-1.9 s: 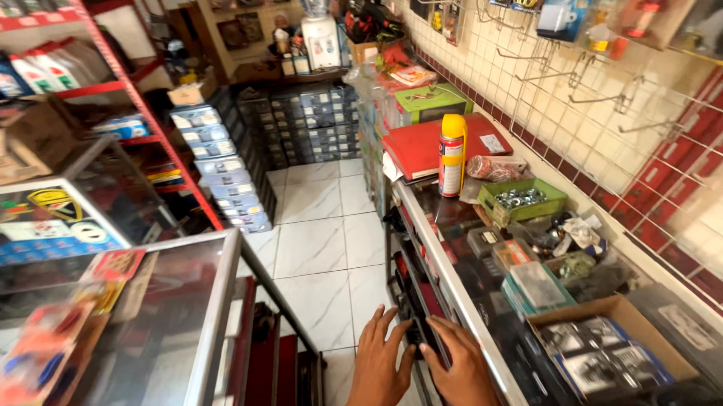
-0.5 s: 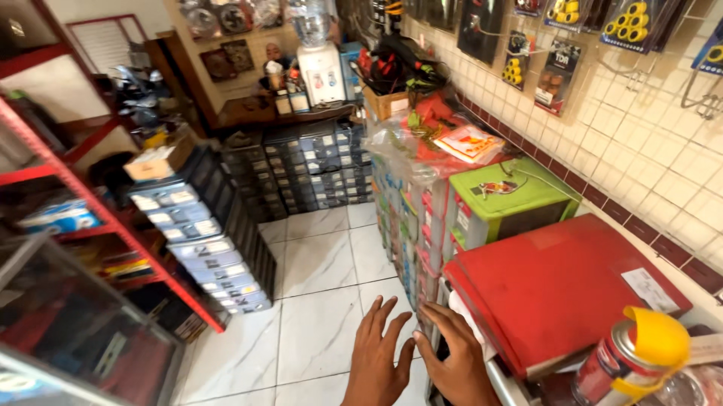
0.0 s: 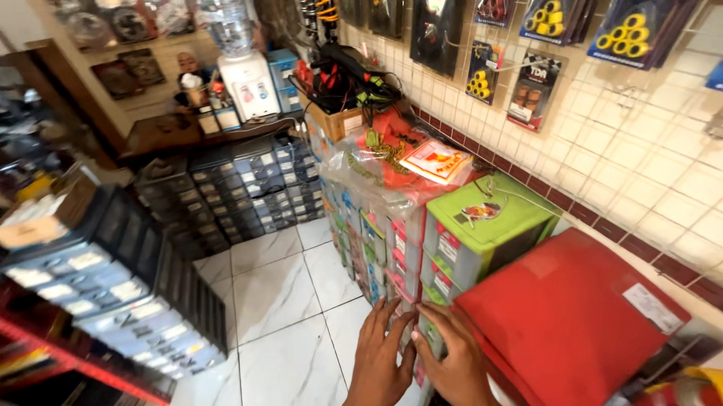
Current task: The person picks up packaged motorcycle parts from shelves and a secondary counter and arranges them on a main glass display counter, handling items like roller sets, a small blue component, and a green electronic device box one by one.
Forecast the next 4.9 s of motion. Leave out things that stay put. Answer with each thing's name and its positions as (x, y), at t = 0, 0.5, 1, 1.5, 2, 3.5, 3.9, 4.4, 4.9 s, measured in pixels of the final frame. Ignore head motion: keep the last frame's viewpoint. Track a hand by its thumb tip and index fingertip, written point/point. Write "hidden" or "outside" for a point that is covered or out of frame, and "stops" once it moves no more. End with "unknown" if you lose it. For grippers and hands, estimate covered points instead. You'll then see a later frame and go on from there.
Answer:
black TDR blister pack with copper-colored parts: (533, 90) (533, 90) (533, 90) (533, 90) (533, 90) (505, 97) (491, 113) (493, 114) (485, 130)
left hand: (411, 346)/(412, 313) (339, 254)/(340, 230) (358, 180)/(362, 159) (412, 112)/(419, 109) (438, 53)/(461, 62) (444, 40)/(463, 46) (443, 37)/(451, 44) (434, 41)/(450, 44) (400, 78)/(414, 82)
right hand: (417, 335)/(421, 305) (348, 235)/(358, 214) (372, 149)/(385, 133) (433, 96)/(448, 85) (455, 88)/(482, 73) (445, 73)/(461, 57) (428, 69)/(452, 50) (428, 72)/(453, 54) (419, 87)/(445, 70)

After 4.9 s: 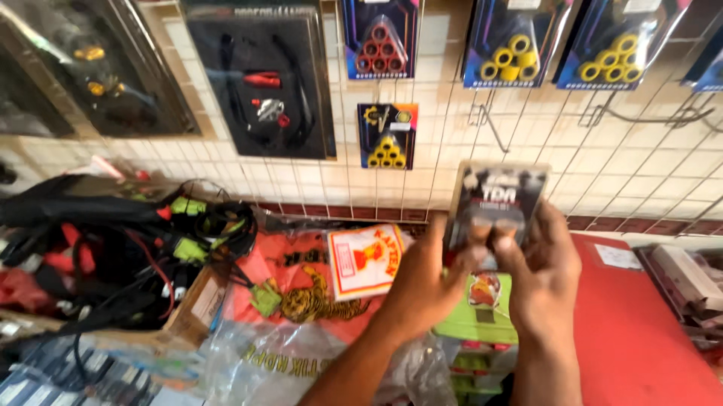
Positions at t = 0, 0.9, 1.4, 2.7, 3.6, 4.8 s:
black TDR blister pack with copper-colored parts: (494, 214) outside outside outside hidden hidden
left hand: (485, 251)/(462, 230) outside outside unknown
right hand: (499, 241)/(522, 196) outside outside unknown

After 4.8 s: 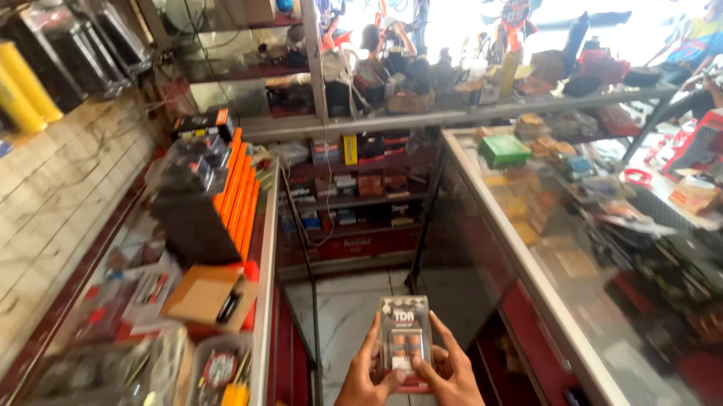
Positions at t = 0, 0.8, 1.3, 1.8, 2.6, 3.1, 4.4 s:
black TDR blister pack with copper-colored parts: (406, 342) (415, 186) (427, 141) (459, 119) (549, 104) (563, 118) (567, 115)
left hand: (401, 371)/(375, 314) (413, 209)/(397, 180) (423, 165)/(422, 145) (453, 149)/(459, 133) (538, 152)/(550, 145) (543, 142)/(551, 137) (545, 151)/(549, 147)
right hand: (414, 358)/(431, 316) (421, 206)/(436, 187) (434, 172)/(456, 159) (461, 159)/(483, 154) (533, 172)/(569, 160) (550, 179)/(585, 173) (559, 177)/(592, 168)

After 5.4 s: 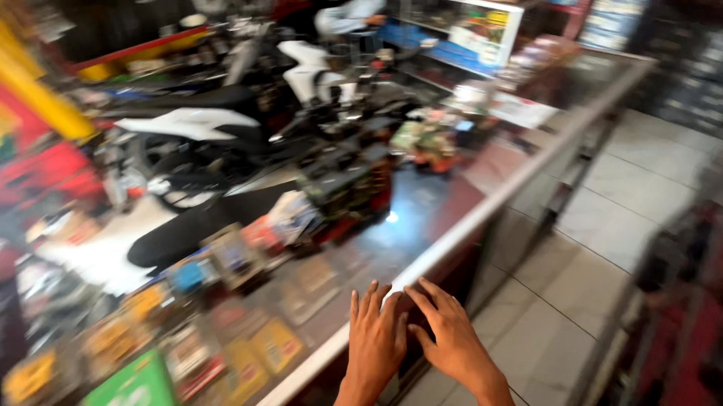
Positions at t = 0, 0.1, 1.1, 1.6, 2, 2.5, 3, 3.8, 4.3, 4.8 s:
left hand: (401, 317)/(398, 291) (431, 316)/(430, 291) (638, 342)/(660, 322) (674, 257)/(688, 239) outside outside outside outside outside outside
right hand: (413, 326)/(405, 282) (440, 329)/(437, 285) (641, 353)/(669, 331) (698, 275)/(717, 267) outside outside outside outside outside outside

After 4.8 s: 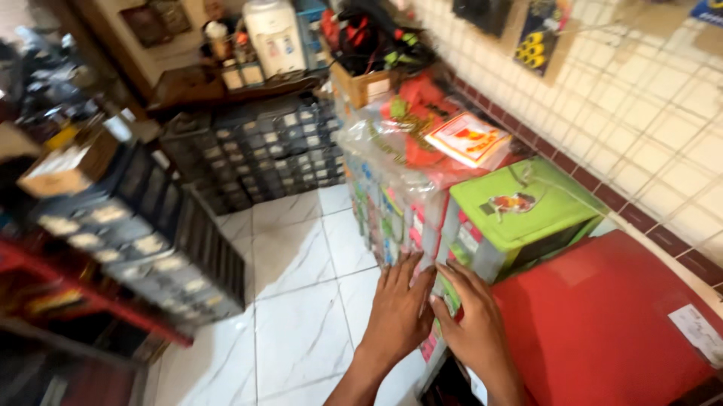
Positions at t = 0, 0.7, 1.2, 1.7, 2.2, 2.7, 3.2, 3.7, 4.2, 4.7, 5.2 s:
small blister pack of yellow rollers: (538, 38) (538, 38) (538, 38) (538, 38) (531, 49) (510, 56) (501, 52) (468, 85) (359, 126) (242, 183) (90, 353)
left hand: (429, 302)/(431, 267) (384, 171)/(396, 138) (388, 119)/(397, 95) (441, 4)/(471, 16) outside/(493, 4) outside outside (420, 12)/(428, 17) (329, 87)/(333, 80) (212, 165)/(217, 163) (47, 365)/(31, 371)
right hand: (434, 300)/(440, 264) (385, 178)/(403, 164) (402, 125)/(418, 109) (471, 63)/(508, 41) (483, 42)/(496, 37) (479, 30)/(482, 31) (457, 20)/(464, 20) (431, 53)/(440, 51) (340, 100)/(351, 91) (225, 166)/(228, 159) (74, 351)/(67, 345)

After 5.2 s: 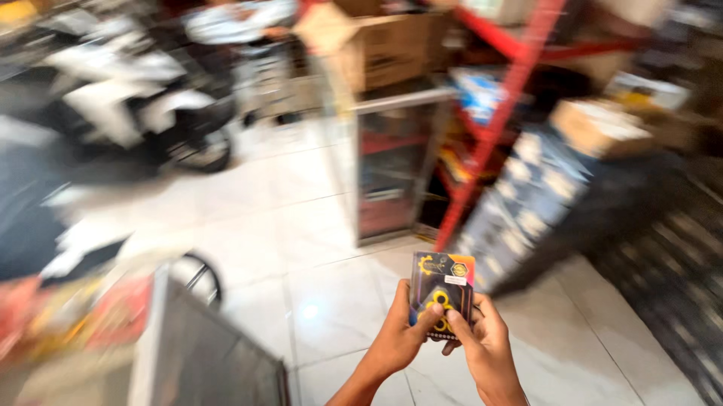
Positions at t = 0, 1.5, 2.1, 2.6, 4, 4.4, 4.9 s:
small blister pack of yellow rollers: (442, 297) outside outside hidden hidden hidden hidden
left hand: (440, 307)/(428, 285) outside unknown
right hand: (452, 313)/(453, 298) outside outside unknown

